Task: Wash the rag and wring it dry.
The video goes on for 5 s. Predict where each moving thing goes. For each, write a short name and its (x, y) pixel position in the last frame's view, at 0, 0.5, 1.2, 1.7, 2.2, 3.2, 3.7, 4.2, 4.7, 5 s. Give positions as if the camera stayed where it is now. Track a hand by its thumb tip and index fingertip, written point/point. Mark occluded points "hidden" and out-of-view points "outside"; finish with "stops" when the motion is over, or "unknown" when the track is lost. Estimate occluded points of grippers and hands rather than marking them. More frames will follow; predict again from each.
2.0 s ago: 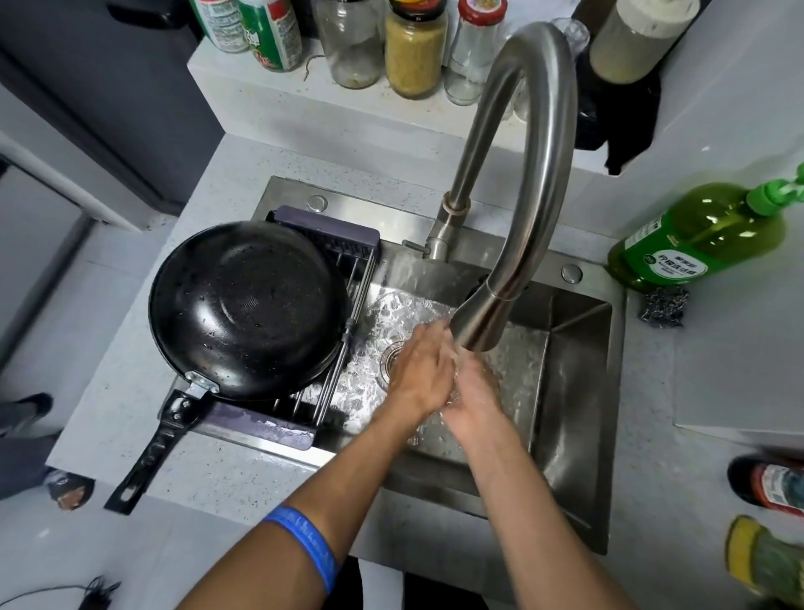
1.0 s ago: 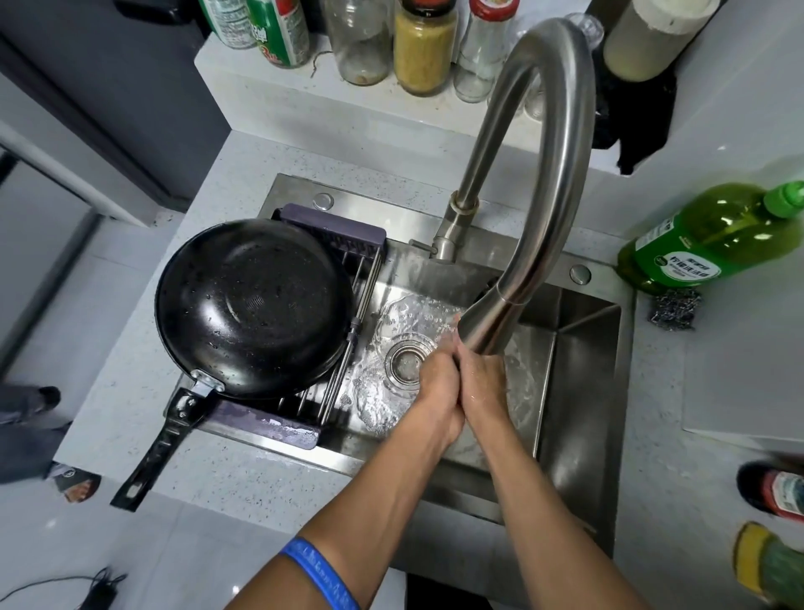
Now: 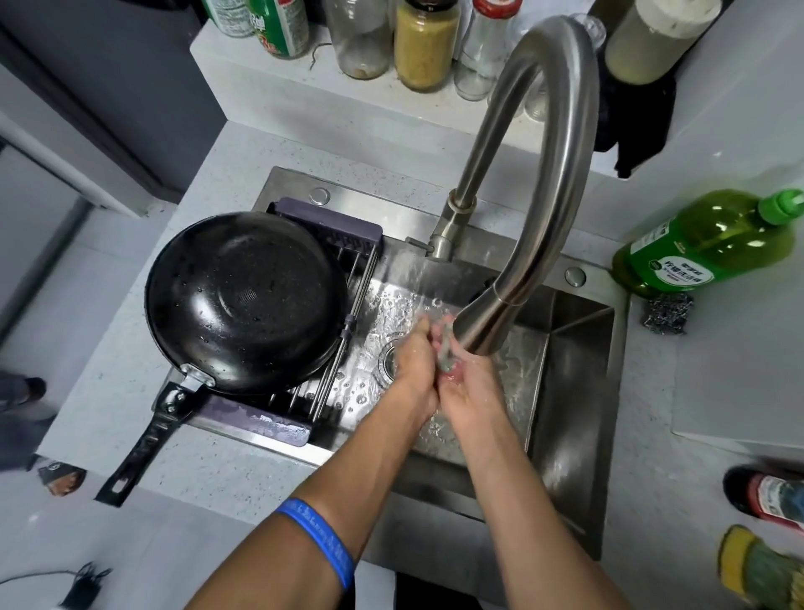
green and pink rag: (447, 356) (437, 365) (447, 366) (452, 362) (490, 378) (592, 423) (648, 425) (614, 423) (628, 436) (668, 389)
steel faucet lever: (418, 244) (418, 244) (424, 246) (437, 237) stops
left hand: (426, 316)/(452, 334) (434, 331)/(456, 345) (418, 245)/(425, 254) (407, 276)/(414, 282) (425, 422)/(436, 429) (624, 406)/(633, 373) (666, 425)/(638, 359) (611, 413)/(639, 392) (635, 386)/(638, 387) (640, 381)/(652, 365)
right hand: (432, 334)/(441, 322) (431, 336)/(434, 329) (454, 345)/(437, 333) (439, 341)/(436, 345) (473, 359)/(474, 377) (631, 410)/(619, 379) (670, 431)/(666, 401) (650, 447)/(669, 427) (681, 469)/(687, 457) (657, 478)/(652, 468)

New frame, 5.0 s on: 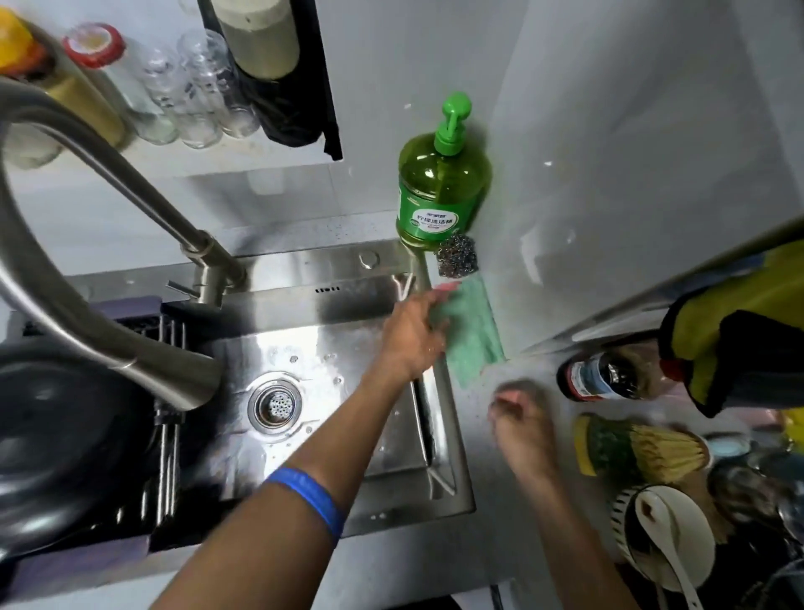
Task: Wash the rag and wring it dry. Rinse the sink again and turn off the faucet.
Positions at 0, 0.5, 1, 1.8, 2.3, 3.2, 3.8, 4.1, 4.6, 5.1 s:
steel pull-out faucet spray head: (173, 372) (133, 380) (251, 318) (342, 312) (310, 418) (179, 344) (276, 362) (248, 393) (164, 381) (222, 365)
steel faucet lever: (183, 289) (183, 289) (182, 291) (165, 307) (165, 307) (165, 307) (165, 307) (165, 307) (165, 307) (170, 300)
left hand: (429, 336)/(437, 316) (144, 382)/(147, 374) (187, 287)/(182, 303) (161, 565)/(177, 551) (176, 573)/(176, 547) (155, 557)/(165, 537) (167, 565)/(171, 549) (169, 566)/(168, 554) (151, 472)/(154, 466) (179, 301)/(185, 308)
right hand: (483, 413)/(479, 405) (44, 390)/(114, 388) (220, 314)/(223, 312) (325, 321)/(333, 328) (278, 418)/(297, 424) (157, 348)/(154, 326) (245, 380)/(252, 368) (207, 399)/(236, 417) (83, 398)/(158, 390) (254, 430)/(265, 401)

